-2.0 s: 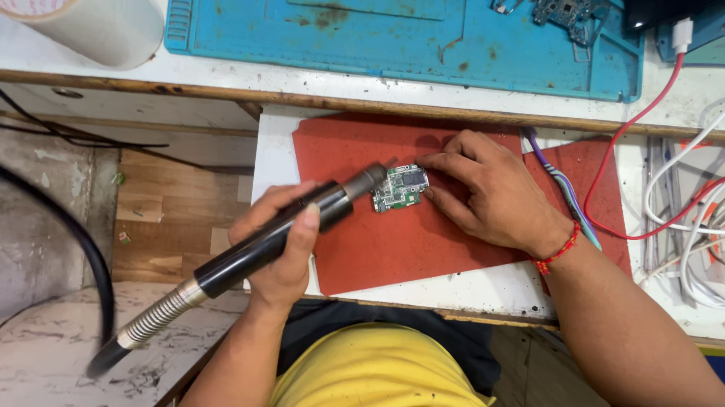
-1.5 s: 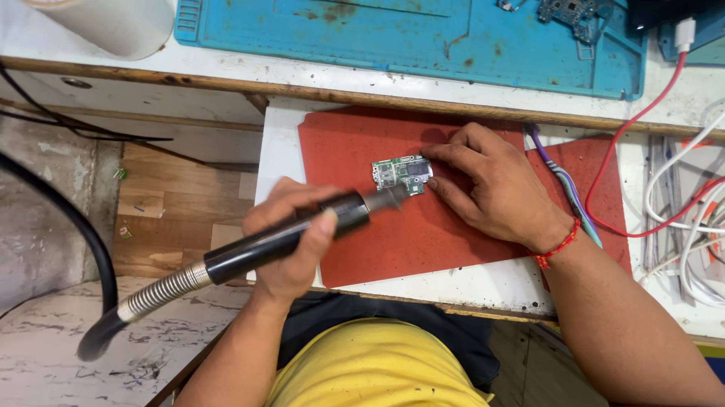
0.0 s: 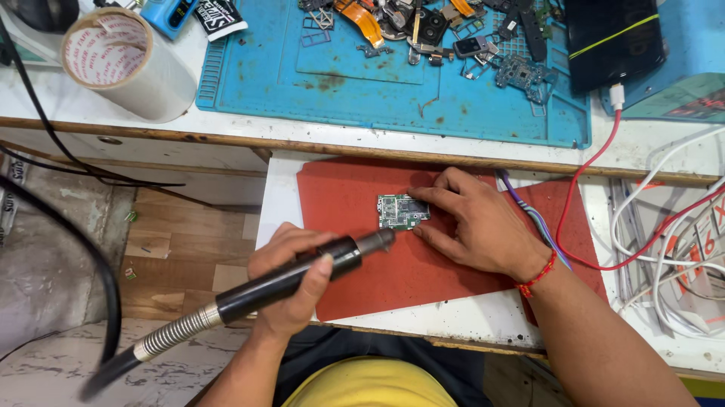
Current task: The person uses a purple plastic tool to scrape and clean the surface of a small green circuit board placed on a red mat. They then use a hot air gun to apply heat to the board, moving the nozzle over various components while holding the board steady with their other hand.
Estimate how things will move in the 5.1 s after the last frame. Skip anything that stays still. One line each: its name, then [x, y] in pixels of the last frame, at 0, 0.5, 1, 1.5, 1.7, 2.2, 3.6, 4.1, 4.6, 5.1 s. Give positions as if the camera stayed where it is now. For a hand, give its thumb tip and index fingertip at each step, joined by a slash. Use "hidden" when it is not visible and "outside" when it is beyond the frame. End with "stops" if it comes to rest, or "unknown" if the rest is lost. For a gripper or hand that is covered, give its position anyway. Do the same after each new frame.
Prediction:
black hot air gun: [281, 283] [279, 278] [278, 287] [283, 283] [277, 272] [274, 271] [271, 266] [274, 270] [278, 272] [284, 271]
small green circuit board: [403, 211] [402, 212] [400, 213] [402, 214] [401, 215] [401, 214] [401, 215] [402, 215] [399, 212] [388, 225]

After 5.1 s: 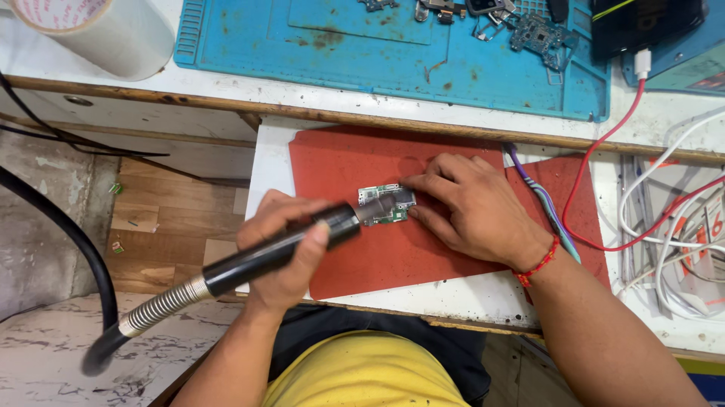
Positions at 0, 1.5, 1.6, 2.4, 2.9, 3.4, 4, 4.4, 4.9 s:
black hot air gun: [275, 251] [281, 263] [264, 244] [267, 248] [270, 257] [276, 265] [261, 245] [284, 263] [283, 264]
small green circuit board: [386, 203] [393, 191] [396, 190] stops
right hand: [415, 214]/[406, 184] [422, 200]/[420, 171] [425, 198]/[421, 169] [418, 215]/[413, 173] [421, 219]/[411, 171] [424, 217]/[413, 174] [424, 214]/[414, 173] [427, 215]/[414, 175] [423, 211]/[418, 167]

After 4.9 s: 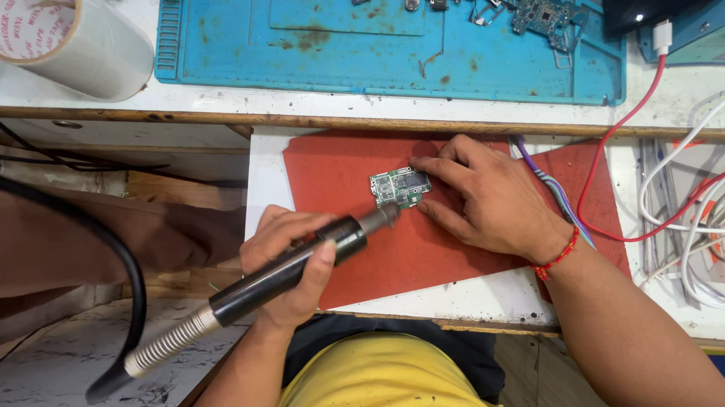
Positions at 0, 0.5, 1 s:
right hand: [424, 207]/[416, 163] [429, 193]/[419, 165] [424, 203]/[416, 170]

